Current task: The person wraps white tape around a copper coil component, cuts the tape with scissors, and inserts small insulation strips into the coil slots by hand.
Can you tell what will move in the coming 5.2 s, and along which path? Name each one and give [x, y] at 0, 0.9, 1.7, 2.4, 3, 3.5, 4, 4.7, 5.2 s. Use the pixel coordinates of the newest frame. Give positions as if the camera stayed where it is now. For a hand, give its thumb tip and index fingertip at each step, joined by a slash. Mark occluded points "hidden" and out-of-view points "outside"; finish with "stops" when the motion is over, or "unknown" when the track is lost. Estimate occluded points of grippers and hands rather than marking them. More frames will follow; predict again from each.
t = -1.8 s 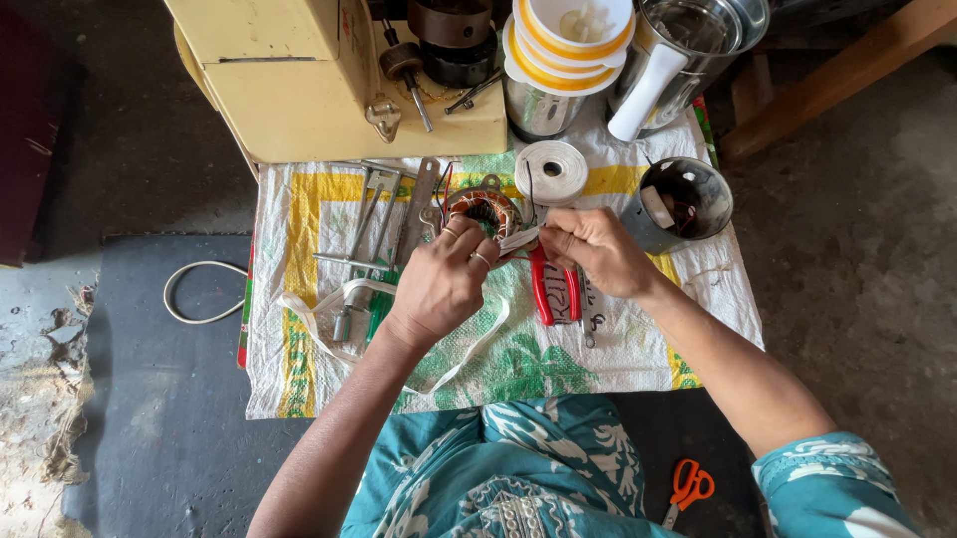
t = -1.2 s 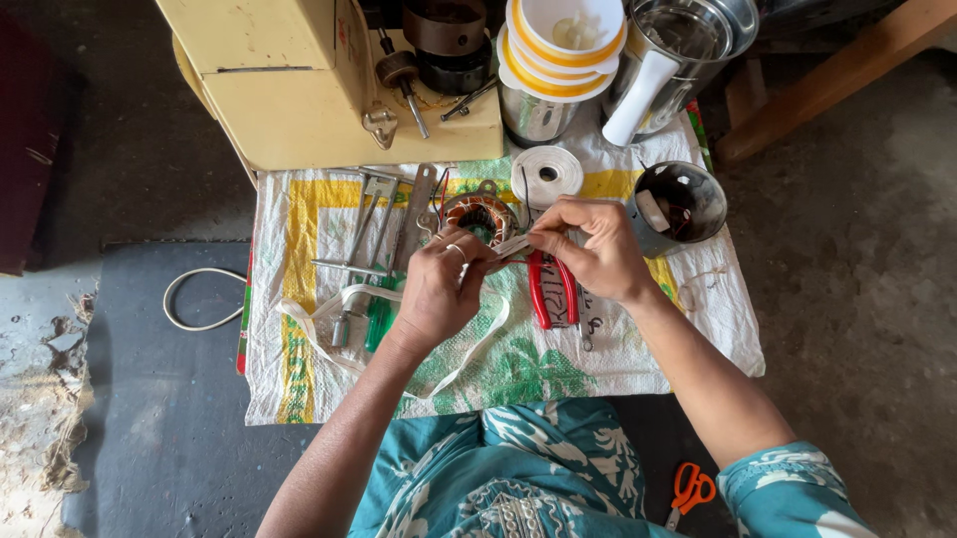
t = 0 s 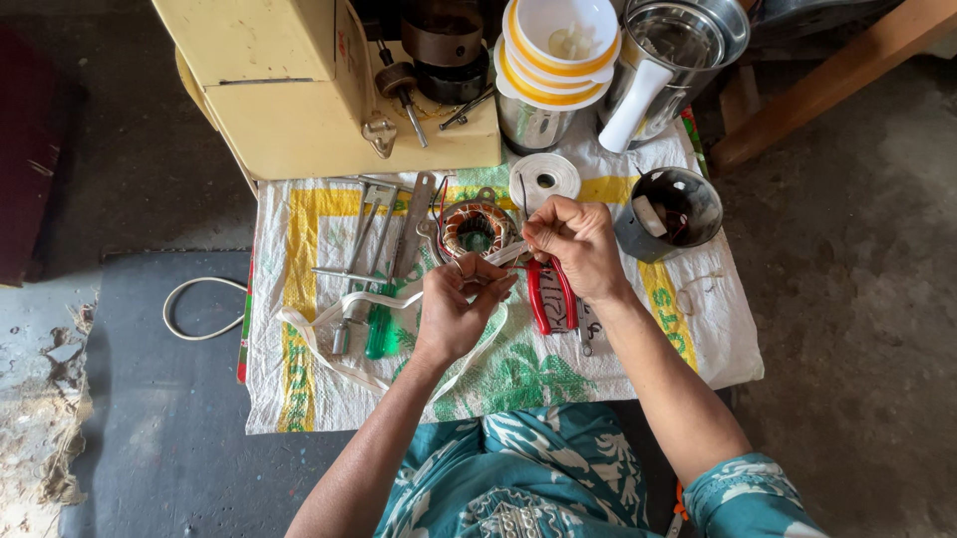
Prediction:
red-handled cutting pliers: [547, 291] [547, 291] [547, 291] [547, 291] [547, 291] [547, 291] [547, 291] [543, 270] [549, 284]
left hand: [509, 282]/[503, 283] [520, 268]/[520, 261] [521, 266]/[518, 266] [514, 271]/[508, 277] [510, 272]/[502, 271] [516, 266]/[507, 269] [498, 271]/[518, 255] [506, 261]/[508, 256] [508, 257]/[508, 255]
right hand: [523, 227]/[529, 238] [524, 252]/[527, 243] [541, 221]/[547, 232] [558, 212]/[559, 211] [533, 256]/[541, 258] [548, 266]/[558, 223] [547, 256]/[545, 259] [545, 294]/[560, 263] [547, 309]/[566, 273]

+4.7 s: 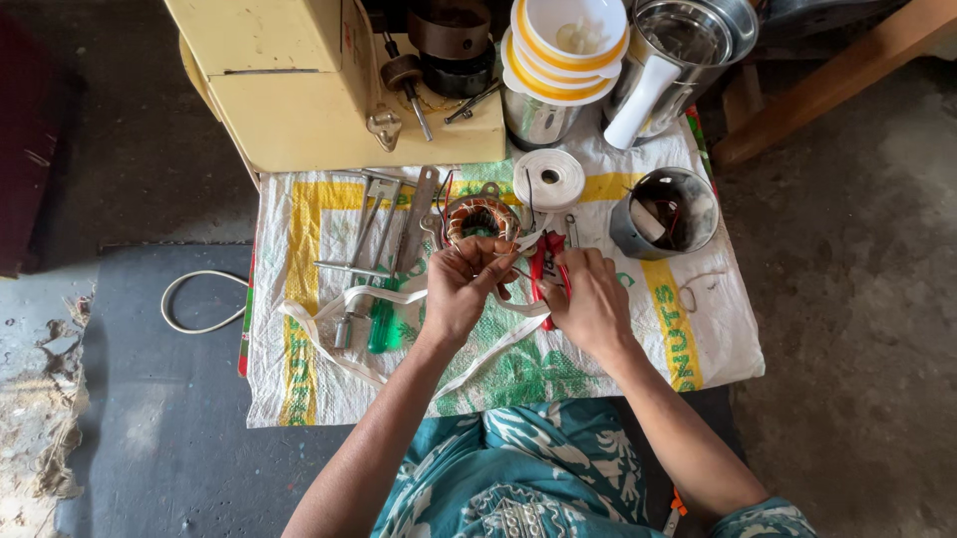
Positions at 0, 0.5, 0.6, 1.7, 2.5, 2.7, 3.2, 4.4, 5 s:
red-handled cutting pliers: [547, 269] [554, 281] [560, 280] [592, 288] [586, 284] [584, 283] [587, 279] [583, 278] [592, 276]
left hand: [508, 259]/[511, 254] [510, 255]/[511, 253] [509, 254]/[510, 253] [530, 247]/[536, 241] [532, 248]/[537, 244] [534, 251]/[541, 245] [542, 255]/[551, 247] [561, 254]/[567, 245] [576, 250]/[585, 240]
right hand: [548, 292]/[562, 261] [550, 307]/[568, 271] [560, 302]/[574, 273] [596, 320]/[573, 284] [591, 317]/[571, 278] [594, 316]/[570, 277] [588, 308]/[573, 278] [546, 312]/[559, 276] [551, 289]/[562, 282]

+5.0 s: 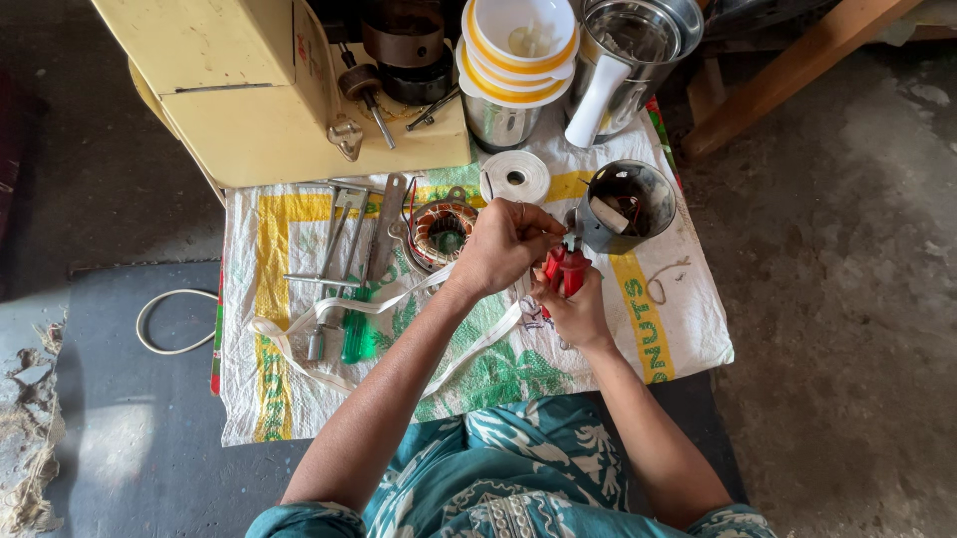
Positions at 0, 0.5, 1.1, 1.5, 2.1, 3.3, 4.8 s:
red-handled cutting pliers: [565, 267] [555, 268] [550, 291] stops
left hand: [549, 243]/[558, 232] [532, 240]/[537, 232] [525, 243]/[532, 237] [520, 242]/[528, 231] [516, 252]/[524, 244] [504, 237]/[507, 227] [488, 245]/[508, 253]
right hand: [529, 283]/[540, 275] [556, 287]/[560, 263] [578, 226]/[579, 208] [545, 217]/[545, 214] [537, 231]/[541, 239] [599, 146]/[598, 148] [555, 235]/[539, 227]

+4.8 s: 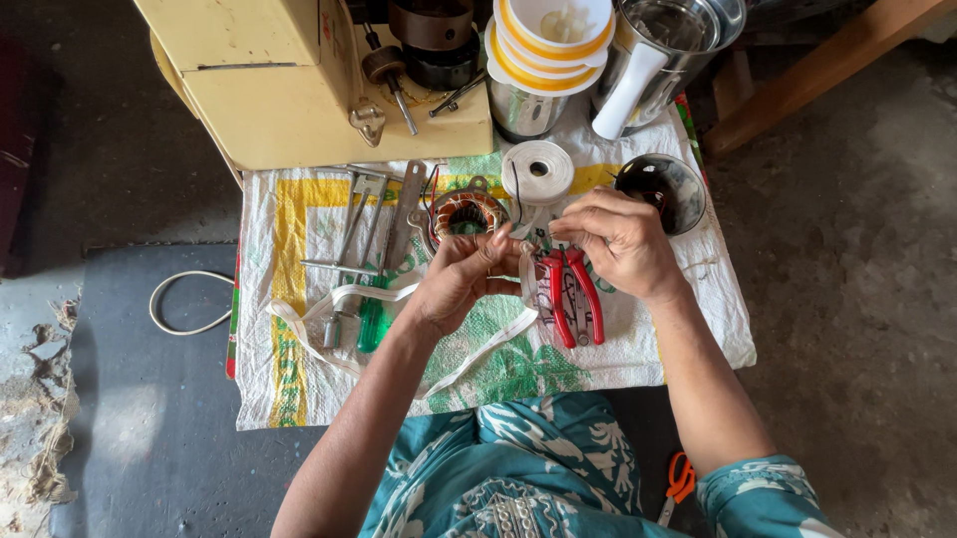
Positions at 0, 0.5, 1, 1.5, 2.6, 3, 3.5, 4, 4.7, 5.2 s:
loose length of white tape: [484, 348] [480, 349] [479, 349] [477, 356] [523, 247] [548, 243] [492, 294] [532, 264] [452, 293] [553, 208]
left hand: [504, 241]/[524, 250] [530, 260]/[521, 268] [530, 265]/[527, 268] [520, 251]/[510, 258] [493, 290]/[490, 289] [490, 325]/[487, 323] [526, 281]/[522, 277] [529, 282]/[522, 274] [506, 261]/[502, 252] [478, 263]/[473, 263]
right hand: [574, 233]/[558, 225] [570, 230]/[562, 227] [554, 259]/[542, 249] [570, 220]/[562, 213] [597, 170]/[595, 180] [643, 130]/[641, 142] [566, 231]/[560, 204] [546, 244]/[557, 242] [528, 233]/[518, 228] [651, 143]/[647, 152]

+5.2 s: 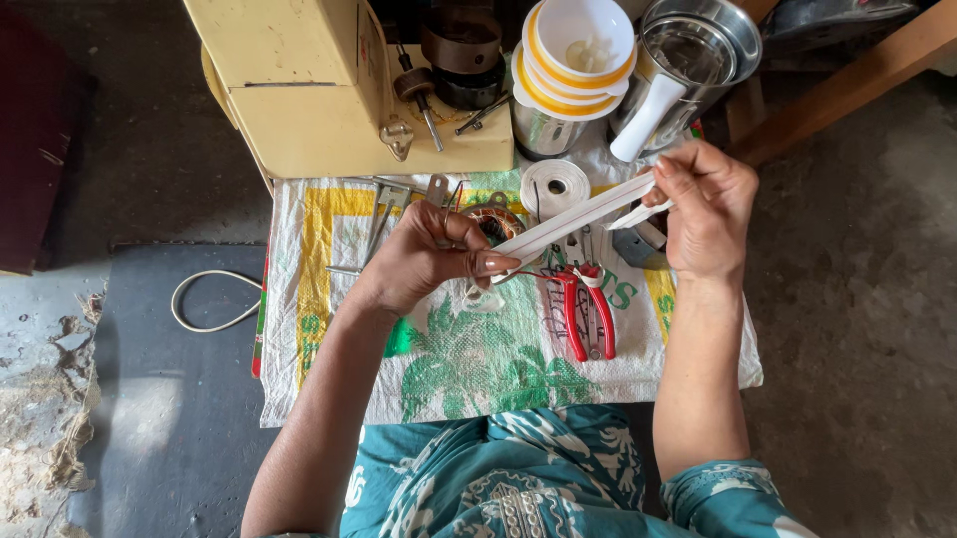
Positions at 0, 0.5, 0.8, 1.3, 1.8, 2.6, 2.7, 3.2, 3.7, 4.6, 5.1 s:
roll of white tape: [555, 188] [555, 188] [555, 188] [555, 188] [555, 188] [548, 180] [550, 178] [590, 150] [156, 124] [405, 257] [89, 197]
loose length of white tape: [573, 218] [536, 252] [582, 201] [608, 204] [605, 205] [630, 233] [630, 233] [566, 236] [415, 211] [512, 180] [435, 117]
left hand: [500, 267]/[495, 267] [527, 245]/[525, 251] [537, 237]/[530, 250] [588, 221]/[585, 229] [600, 159]/[593, 167] [562, 193]/[566, 183] [570, 192]/[567, 171] [552, 124]/[548, 91] [132, 124]/[73, 142] [398, 236]/[364, 188] [53, 174]/[26, 167]
right hand: [668, 161]/[664, 170] [551, 229]/[531, 219] [646, 166]/[642, 168] [640, 171]/[633, 151] [642, 196]/[633, 204] [681, 187]/[676, 199] [686, 187]/[681, 199] [568, 213]/[592, 170] [637, 232]/[635, 230] [562, 196]/[546, 160] [688, 58]/[686, 54]

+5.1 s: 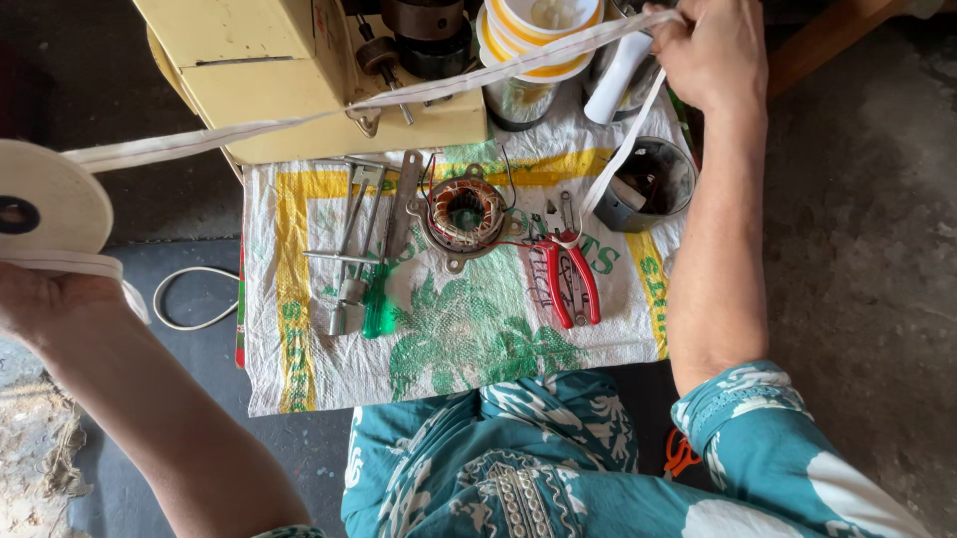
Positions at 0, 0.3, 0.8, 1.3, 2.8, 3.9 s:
roll of white tape: [30, 212] [377, 225] [429, 222] [388, 134] [477, 315] [485, 330]
loose length of white tape: [396, 99] [549, 132] [544, 183] [522, 191] [550, 183] [561, 170]
left hand: outside [359, 194]/[342, 157] [452, 184]/[460, 157] [242, 106]/[362, 75] [492, 355]/[516, 313] [493, 244]/[510, 249]
right hand: [662, 16]/[659, 12] outside [580, 145]/[568, 141] [535, 174]/[511, 108] [631, 81]/[632, 99] [622, 102]/[615, 99]

